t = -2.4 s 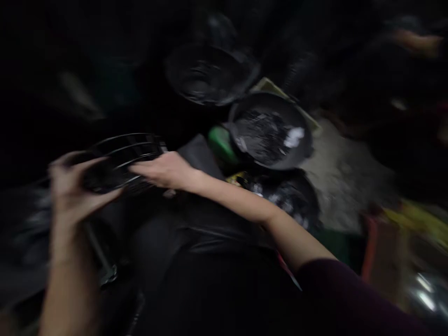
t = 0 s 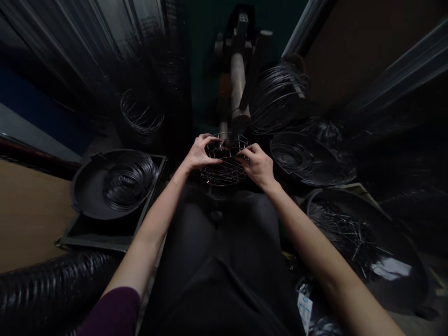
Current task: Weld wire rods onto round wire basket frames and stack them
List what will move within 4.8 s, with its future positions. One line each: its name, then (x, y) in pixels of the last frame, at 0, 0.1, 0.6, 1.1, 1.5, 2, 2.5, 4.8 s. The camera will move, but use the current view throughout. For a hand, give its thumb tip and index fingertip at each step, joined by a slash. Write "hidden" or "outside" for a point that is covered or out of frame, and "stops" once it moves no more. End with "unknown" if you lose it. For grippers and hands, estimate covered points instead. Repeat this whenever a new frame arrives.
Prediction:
round wire basket frame: (225, 160) (223, 156) (224, 152) (217, 168) (224, 170) (228, 166) (226, 165) hidden
left hand: (220, 163)/(218, 141) (220, 159)/(218, 138) (206, 166)/(195, 138) (210, 176)/(203, 149) (217, 178)/(217, 159) (220, 174)/(220, 155) (221, 170)/(217, 144) unknown
right hand: (237, 156)/(236, 155) (237, 153)/(236, 152) (270, 186)/(261, 194) (234, 185)/(234, 182) (228, 181)/(224, 172) (232, 173)/(226, 167) (234, 169)/(229, 162) unknown

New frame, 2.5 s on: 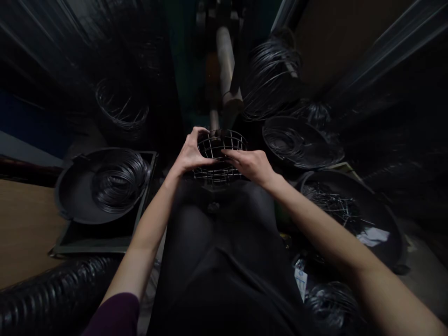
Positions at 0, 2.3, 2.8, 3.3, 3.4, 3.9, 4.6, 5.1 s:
round wire basket frame: (220, 157) hidden hidden (233, 173) (234, 173) (221, 172) (225, 160) (222, 155)

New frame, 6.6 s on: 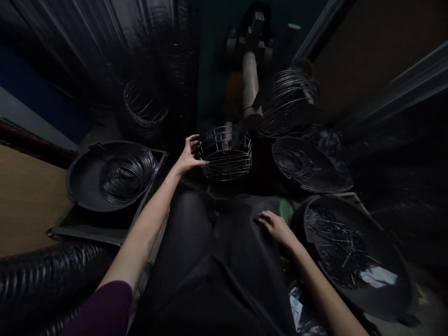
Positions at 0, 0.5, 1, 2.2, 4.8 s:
round wire basket frame: (224, 154) (226, 171) (233, 170) (228, 161) (122, 296)
left hand: (211, 164)/(199, 137) (216, 179)/(223, 156) (221, 178)/(225, 158) (227, 161)/(225, 140) (114, 302)/(111, 301)
right hand: (258, 217)/(256, 218) (228, 175)/(229, 177) (235, 178)/(230, 171) (241, 157)/(240, 156) unknown

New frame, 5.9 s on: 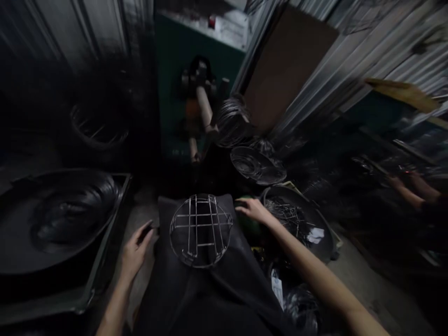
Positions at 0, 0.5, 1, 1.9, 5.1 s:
round wire grid frame: (201, 230) (209, 226) (214, 218) (211, 222) (202, 232)
thin wire ring: hidden (231, 119) (233, 177) (211, 222) hidden
left hand: (151, 232)/(150, 223) (194, 205)/(191, 202) (207, 184)/(204, 173) (192, 214)/(184, 205) (188, 220)/(179, 219)
right hand: (238, 205)/(236, 202) (241, 112)/(236, 114) (244, 153)/(233, 154) (223, 203)/(216, 194) (269, 165)/(262, 158)

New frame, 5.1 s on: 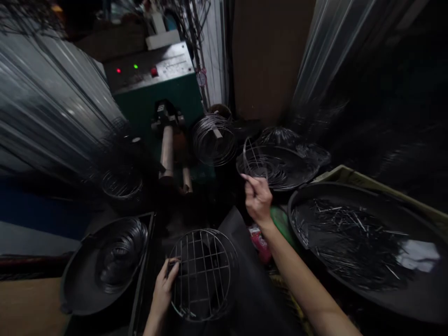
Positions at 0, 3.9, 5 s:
round wire grid frame: (202, 274) (206, 267) (206, 263)
left hand: (178, 264)/(178, 260) (49, 308)/(54, 303) (185, 246)/(189, 237)
right hand: (246, 183)/(241, 175) (262, 171)/(267, 163) (234, 260)/(235, 248)

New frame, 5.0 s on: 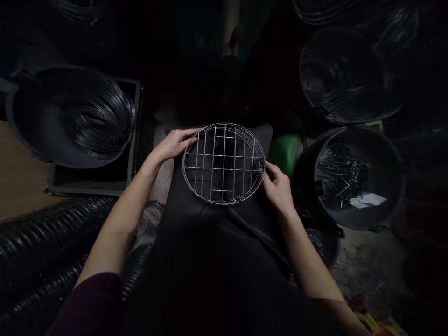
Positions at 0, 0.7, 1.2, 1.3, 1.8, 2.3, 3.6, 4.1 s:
round wire grid frame: (223, 163) (230, 161) (228, 164) (226, 167) (227, 163) (228, 164) (245, 174) hidden
left hand: (200, 139)/(203, 131) (204, 140)/(208, 131) (200, 139)/(205, 132) (193, 136)/(199, 129) (205, 139)/(207, 129) (205, 139)/(209, 129) (245, 148)/(249, 122) unknown
right hand: (260, 169)/(257, 158) (245, 199)/(254, 182) (226, 201)/(256, 180) (235, 200)/(255, 180) (260, 178)/(262, 165) (250, 196)/(257, 178) (309, 154)/(311, 154) (332, 158)/(330, 156)

